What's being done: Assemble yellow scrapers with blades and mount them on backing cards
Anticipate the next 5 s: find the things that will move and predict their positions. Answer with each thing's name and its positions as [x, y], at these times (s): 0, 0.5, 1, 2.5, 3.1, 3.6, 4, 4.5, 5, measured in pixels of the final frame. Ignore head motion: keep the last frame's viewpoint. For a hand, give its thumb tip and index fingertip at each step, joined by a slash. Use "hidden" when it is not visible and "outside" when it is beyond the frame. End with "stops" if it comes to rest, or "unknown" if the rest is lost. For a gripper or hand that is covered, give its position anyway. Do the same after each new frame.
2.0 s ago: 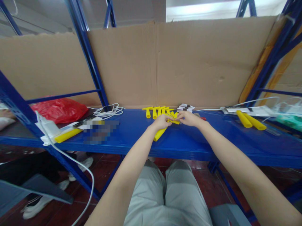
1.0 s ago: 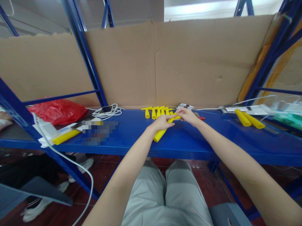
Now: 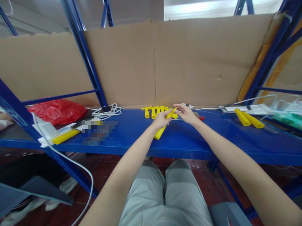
left hand: [171, 118]/[172, 110] [171, 116]/[169, 105] [168, 113]/[163, 105] [169, 112]/[163, 104] [172, 118]/[170, 111] [172, 118]/[170, 111] [172, 117]/[170, 111] [172, 116]/[170, 109] [173, 116]/[172, 109]
right hand: [174, 111]/[172, 107] [184, 108]/[181, 103] [192, 112]/[190, 113] [188, 115]/[188, 116] [175, 109]/[178, 109] [172, 112]/[174, 112] [171, 111]/[173, 111] [172, 108]/[174, 109] [171, 109]/[172, 108]

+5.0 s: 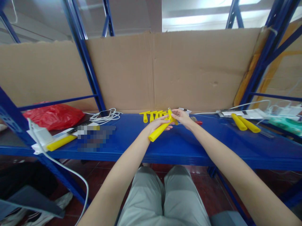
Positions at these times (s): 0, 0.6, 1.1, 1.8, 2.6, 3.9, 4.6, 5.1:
red-handled screwdriver: [197, 123] [197, 123] [197, 123] [197, 123] [188, 124] [192, 121] stops
left hand: [171, 121]/[170, 114] [171, 126]/[169, 117] [171, 127]/[169, 119] [168, 122]/[164, 114] [165, 122]/[164, 113] [166, 126]/[165, 118] stops
right hand: [169, 114]/[170, 113] [168, 119]/[170, 118] [168, 119]/[168, 119] [179, 112]/[177, 111] [187, 125]/[187, 125] [193, 123]/[193, 122] stops

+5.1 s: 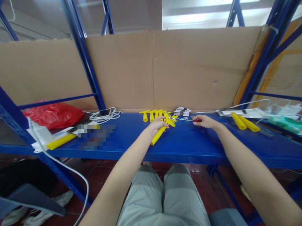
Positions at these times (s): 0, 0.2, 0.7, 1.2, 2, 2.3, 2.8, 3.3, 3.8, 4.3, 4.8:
yellow scraper: [160, 132] [160, 131] [158, 131] [157, 130] [156, 113] stops
red-handled screwdriver: [193, 121] [193, 121] [193, 118] [192, 120] [185, 117] stops
left hand: [167, 125]/[167, 117] [167, 125]/[167, 117] [166, 125]/[165, 116] [163, 124]/[162, 114] [155, 118]/[156, 108] stops
right hand: [193, 123]/[193, 122] [193, 123]/[193, 122] [193, 121]/[196, 123] [191, 121]/[196, 122] [184, 121]/[188, 121] [184, 120]/[187, 122] [184, 120]/[187, 122] [184, 119]/[186, 120] [186, 118]/[187, 118] stops

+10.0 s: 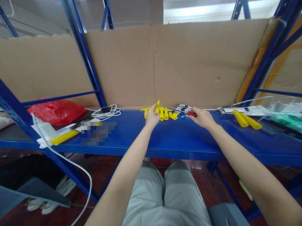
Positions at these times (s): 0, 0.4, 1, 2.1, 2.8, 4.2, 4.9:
yellow scraper: [157, 110] [157, 110] [157, 110] [157, 122] [158, 127] [165, 134] [167, 135]
red-handled screwdriver: [187, 113] [187, 113] [186, 115] [212, 117] [212, 122] [211, 125] [211, 124]
left hand: [157, 114]/[158, 104] [157, 114]/[158, 104] [157, 114]/[158, 104] [160, 118]/[160, 107] [162, 119]/[163, 111] [169, 126]/[166, 119] [170, 127]/[169, 121]
right hand: [187, 115]/[189, 114] [187, 115]/[188, 114] [186, 117]/[188, 118] [208, 117]/[212, 119] [209, 121]/[213, 121] [204, 118]/[207, 118] [190, 107]/[193, 107]

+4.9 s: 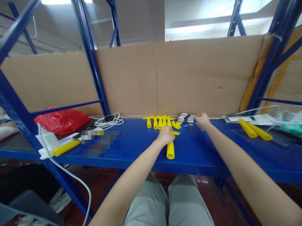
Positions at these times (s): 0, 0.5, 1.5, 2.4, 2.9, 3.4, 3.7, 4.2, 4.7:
black and white backing card: hidden [187, 115] [185, 113] [187, 110] [176, 113] [173, 123] [173, 127] [174, 127] [179, 120]
left hand: [173, 136]/[172, 130] [170, 128]/[170, 124] [172, 130]/[172, 127] [170, 120]/[169, 115] [169, 119]/[166, 113] [164, 126]/[165, 124] [165, 130]/[166, 129] [165, 130]/[167, 129] [169, 129]/[167, 133]
right hand: [194, 116]/[196, 116] [190, 115]/[194, 116] [190, 113]/[193, 113] [192, 111]/[197, 108] [181, 116]/[186, 107] [178, 127]/[176, 124] [178, 128]/[176, 126] [178, 128]/[177, 128] [185, 119]/[184, 120]

